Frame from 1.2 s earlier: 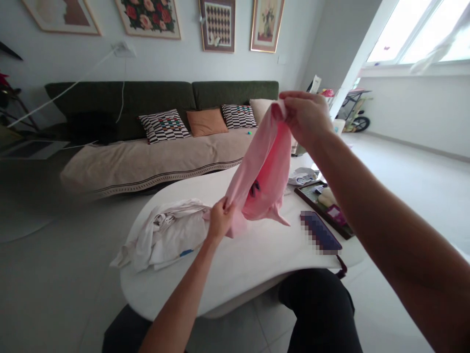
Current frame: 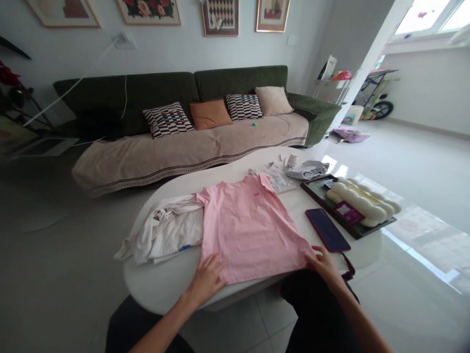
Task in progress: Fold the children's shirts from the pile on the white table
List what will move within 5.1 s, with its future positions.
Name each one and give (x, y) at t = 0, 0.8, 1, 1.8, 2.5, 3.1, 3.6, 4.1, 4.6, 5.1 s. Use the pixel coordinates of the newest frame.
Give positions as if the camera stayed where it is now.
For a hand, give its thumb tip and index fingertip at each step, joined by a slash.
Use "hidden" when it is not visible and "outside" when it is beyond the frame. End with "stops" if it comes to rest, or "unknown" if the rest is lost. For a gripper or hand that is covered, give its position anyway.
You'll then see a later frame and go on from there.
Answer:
pink children's T-shirt: (246, 230) (236, 228) (247, 181) (241, 161) (251, 222) (251, 222) (253, 222) (254, 233) (249, 233) (261, 231)
left hand: (225, 282)/(228, 266) (242, 181)/(241, 185) unknown
right hand: (306, 254)/(308, 250) (259, 248)/(256, 245) (315, 198)/(310, 192) (326, 158)/(320, 154) (298, 249)/(291, 246) (225, 270)/(220, 259) (222, 274)/(217, 271) unknown

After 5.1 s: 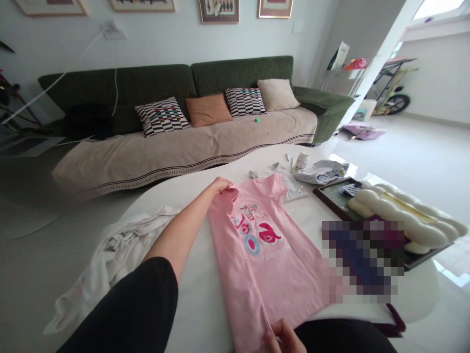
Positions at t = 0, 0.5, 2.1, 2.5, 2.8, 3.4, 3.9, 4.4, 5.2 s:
pink children's T-shirt: (264, 253) (262, 257) (245, 256) (245, 258) (232, 264) (230, 261) stops
left hand: (232, 188)/(233, 187) (208, 195)/(204, 195) (265, 195)/(260, 193) (245, 188)/(245, 186) (219, 208)/(220, 207) (232, 198)/(229, 188) (247, 205)/(242, 189) (215, 194)/(214, 194) (215, 193)/(214, 190)

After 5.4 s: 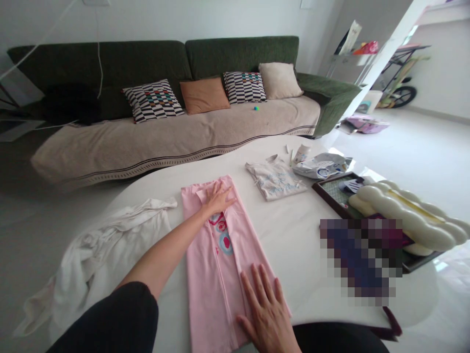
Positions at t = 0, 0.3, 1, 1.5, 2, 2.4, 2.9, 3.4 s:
pink children's T-shirt: (222, 257) (222, 257) (222, 257) (222, 257) (231, 279) (231, 246) (231, 239) (230, 225)
left hand: (234, 199)/(232, 187) (240, 202)/(236, 186) (246, 205)/(240, 190) outside/(217, 323) outside (196, 265)/(202, 266) (194, 241)/(202, 238) (201, 205)/(204, 203)
right hand: (239, 314)/(242, 274) (238, 316)/(241, 275) outside/(250, 327) (293, 327)/(259, 300) outside/(271, 345) (254, 250)/(256, 253) (255, 237)/(248, 230) (245, 197)/(244, 196)

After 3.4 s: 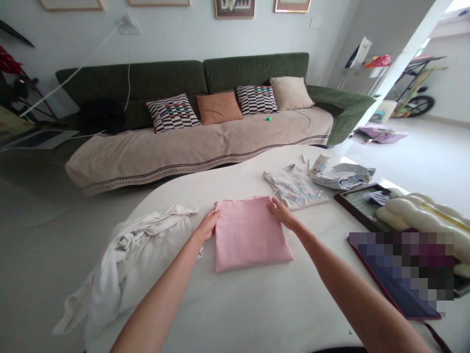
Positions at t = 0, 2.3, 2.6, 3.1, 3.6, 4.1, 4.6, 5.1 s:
pink children's T-shirt: (250, 233) (249, 238) (268, 260) (269, 260) (264, 240) (266, 246) (296, 179) (296, 185)
left hand: (224, 212)/(226, 210) (212, 234)/(218, 220) (216, 228)/(217, 228) (235, 224)/(231, 223) (232, 225)/(230, 223) (250, 245)/(248, 237) (282, 187)/(274, 174) (284, 194)/(280, 191)
right hand: (268, 205)/(265, 204) (257, 220)/(248, 219) (290, 226)/(282, 226) (285, 216)/(283, 214) (289, 225)/(290, 220) (296, 238)/(292, 233) (321, 174)/(318, 169) (313, 182)/(310, 172)

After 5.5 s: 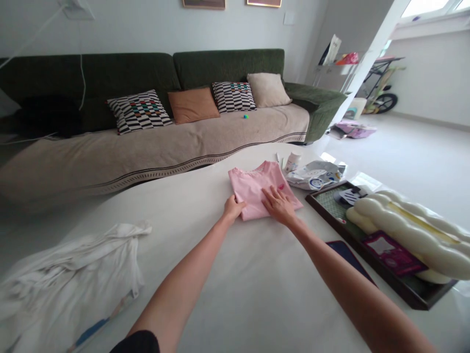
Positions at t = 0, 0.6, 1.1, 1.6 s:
white children's shirt with pink print: (51, 273) (51, 273) outside (216, 277)
left hand: (249, 203)/(243, 198) (93, 283)/(97, 267) outside (163, 316)/(173, 295)
right hand: (264, 200)/(264, 189) (252, 193)/(258, 182) (235, 233)/(233, 218) (257, 277)/(250, 273)

